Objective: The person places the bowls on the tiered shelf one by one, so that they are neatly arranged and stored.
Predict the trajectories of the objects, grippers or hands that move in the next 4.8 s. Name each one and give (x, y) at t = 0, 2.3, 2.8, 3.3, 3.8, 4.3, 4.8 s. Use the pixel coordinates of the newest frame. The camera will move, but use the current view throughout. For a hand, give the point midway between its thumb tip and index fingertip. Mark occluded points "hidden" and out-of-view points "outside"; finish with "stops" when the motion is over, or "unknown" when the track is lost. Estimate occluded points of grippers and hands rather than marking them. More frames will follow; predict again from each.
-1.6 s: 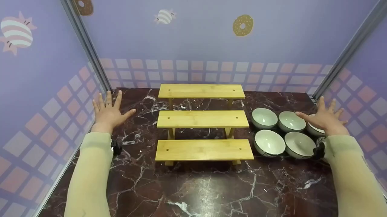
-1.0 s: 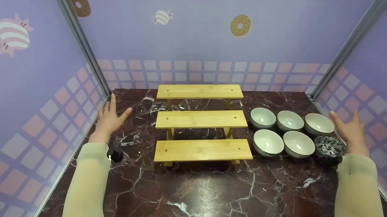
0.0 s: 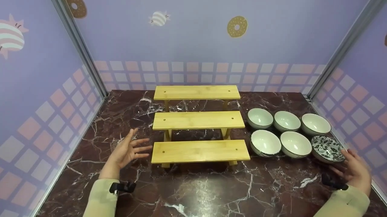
leaf-patterned bowl: (328, 150) hidden (322, 124) (295, 111) (269, 96) (244, 87) (222, 82)
left hand: (133, 126) (156, 145) stops

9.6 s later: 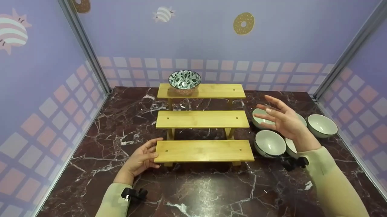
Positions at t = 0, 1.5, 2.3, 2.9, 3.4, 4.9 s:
white bowl with thin dark rim and flower motif: (292, 148) (292, 148) (292, 148) (300, 147) (301, 147) (304, 125)
right hand: (263, 101) (320, 135) (310, 144) (308, 144) (310, 145) (314, 121)

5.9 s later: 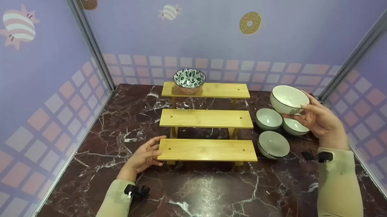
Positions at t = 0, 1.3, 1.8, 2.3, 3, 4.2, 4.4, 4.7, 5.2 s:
white bowl with thin dark rim and flower motif: (289, 100) (246, 82) (231, 78) (224, 79) stops
right hand: (296, 96) (252, 77) (238, 73) (231, 73) (230, 75) (239, 77) (245, 79) (253, 85) (272, 97)

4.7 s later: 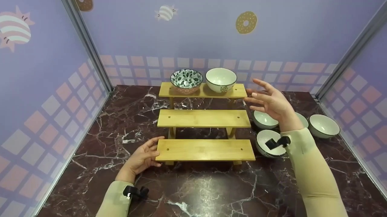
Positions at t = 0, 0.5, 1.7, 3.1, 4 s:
right hand: (250, 84) (269, 96) (297, 132) (278, 139) (282, 138)

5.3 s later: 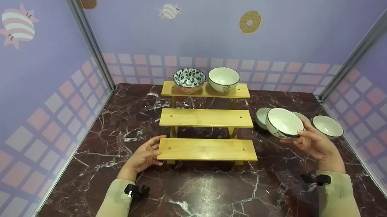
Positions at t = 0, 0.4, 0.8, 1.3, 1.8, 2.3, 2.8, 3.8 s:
white bowl with dark blue patterned edge: (284, 124) (276, 119) (265, 115) (248, 113) (230, 111) (214, 111) (199, 110) (190, 109)
right hand: (292, 121) (284, 116) (273, 111) (255, 107) (238, 105) (221, 104) (207, 103) (198, 103)

